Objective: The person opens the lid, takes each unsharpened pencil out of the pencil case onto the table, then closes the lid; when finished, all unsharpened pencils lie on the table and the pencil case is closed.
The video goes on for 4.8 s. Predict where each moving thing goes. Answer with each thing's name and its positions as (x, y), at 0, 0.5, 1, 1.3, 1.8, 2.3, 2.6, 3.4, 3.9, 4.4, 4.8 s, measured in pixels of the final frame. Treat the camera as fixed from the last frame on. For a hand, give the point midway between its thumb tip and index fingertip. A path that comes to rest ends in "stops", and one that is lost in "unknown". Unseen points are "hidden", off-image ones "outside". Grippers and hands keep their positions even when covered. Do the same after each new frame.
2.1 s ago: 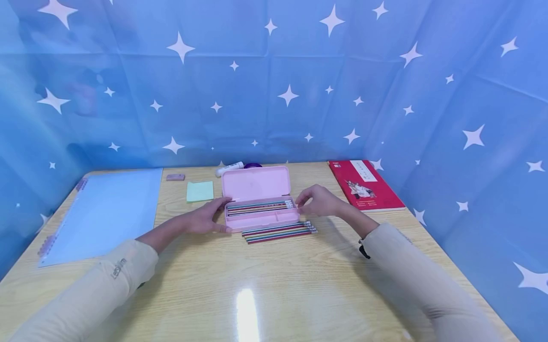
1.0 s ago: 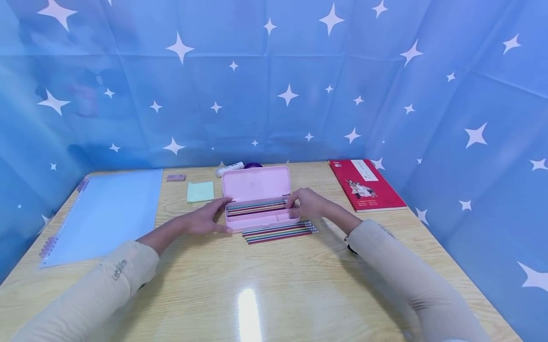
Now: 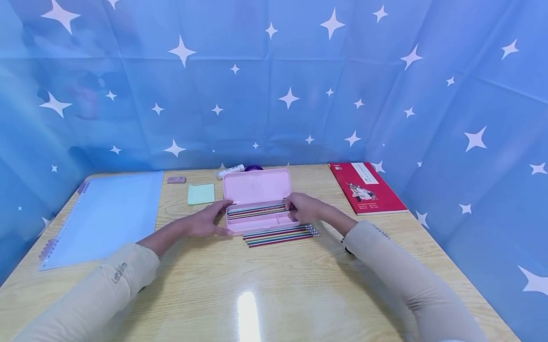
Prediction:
teal striped pencil: (259, 210) (263, 211) (272, 205) (280, 205) (285, 224) (288, 236) (290, 238) (289, 243) (289, 244) stops
right hand: (296, 214) (297, 208) (303, 197) (311, 197) (322, 216) (322, 227) (324, 232) (329, 242) stops

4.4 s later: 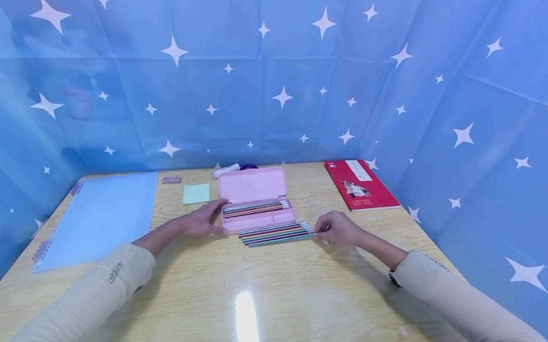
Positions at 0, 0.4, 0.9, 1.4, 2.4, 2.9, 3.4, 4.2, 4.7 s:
right hand: (321, 238) (320, 237) (319, 237) (318, 233) (291, 212) (290, 212) (292, 213) (289, 202) (292, 195)

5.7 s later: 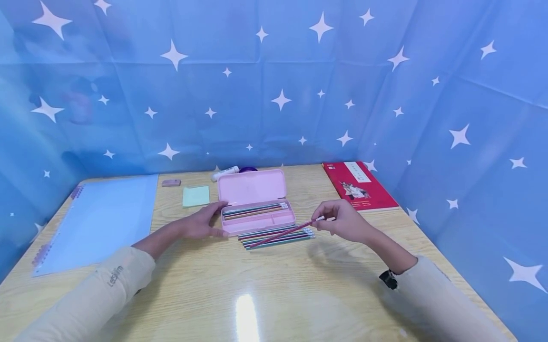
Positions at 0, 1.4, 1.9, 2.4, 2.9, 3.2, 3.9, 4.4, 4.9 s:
red striped pencil: (283, 234) (282, 246) stops
right hand: (319, 224) (320, 242) (322, 242) (322, 240) (321, 240) (321, 235) (319, 236) (319, 237) (315, 226)

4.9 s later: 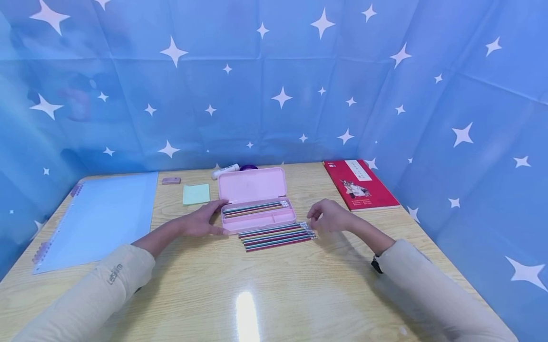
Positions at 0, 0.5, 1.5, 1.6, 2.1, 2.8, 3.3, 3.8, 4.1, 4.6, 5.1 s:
yellow striped pencil: (255, 210) (255, 210) (255, 210) (255, 210) (255, 210) (255, 211) (256, 211) (258, 209) (260, 210) (268, 211) (276, 214)
right hand: (316, 224) (302, 211) (287, 206) (286, 208) (286, 208) (289, 207) (289, 208) (291, 214) (292, 211) (298, 209) (309, 212)

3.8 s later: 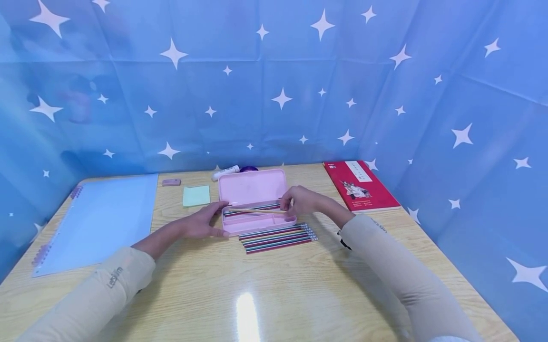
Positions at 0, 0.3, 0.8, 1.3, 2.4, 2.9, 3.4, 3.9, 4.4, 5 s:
yellow striped pencil: (259, 211) (261, 212) (269, 213) (276, 215) (287, 249) stops
right hand: (291, 215) (292, 212) (298, 211) (309, 213) (322, 243) (324, 244) (324, 243) (323, 242) (323, 241) (321, 234)

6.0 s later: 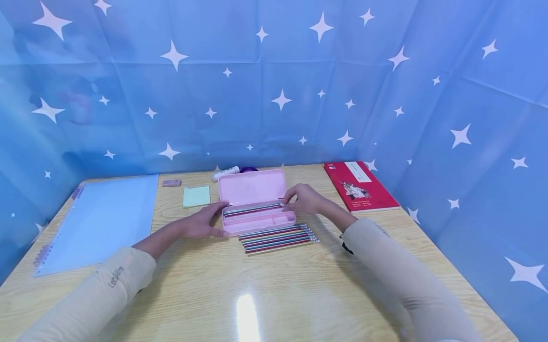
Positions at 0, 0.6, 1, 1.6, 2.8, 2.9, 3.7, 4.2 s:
pink striped pencil: (255, 211) (255, 211) (255, 210) (259, 209) (285, 209) (286, 210) (291, 239) (288, 248)
right hand: (291, 207) (286, 209) (287, 209) (288, 206) (314, 204) (315, 205) (321, 228) (324, 239)

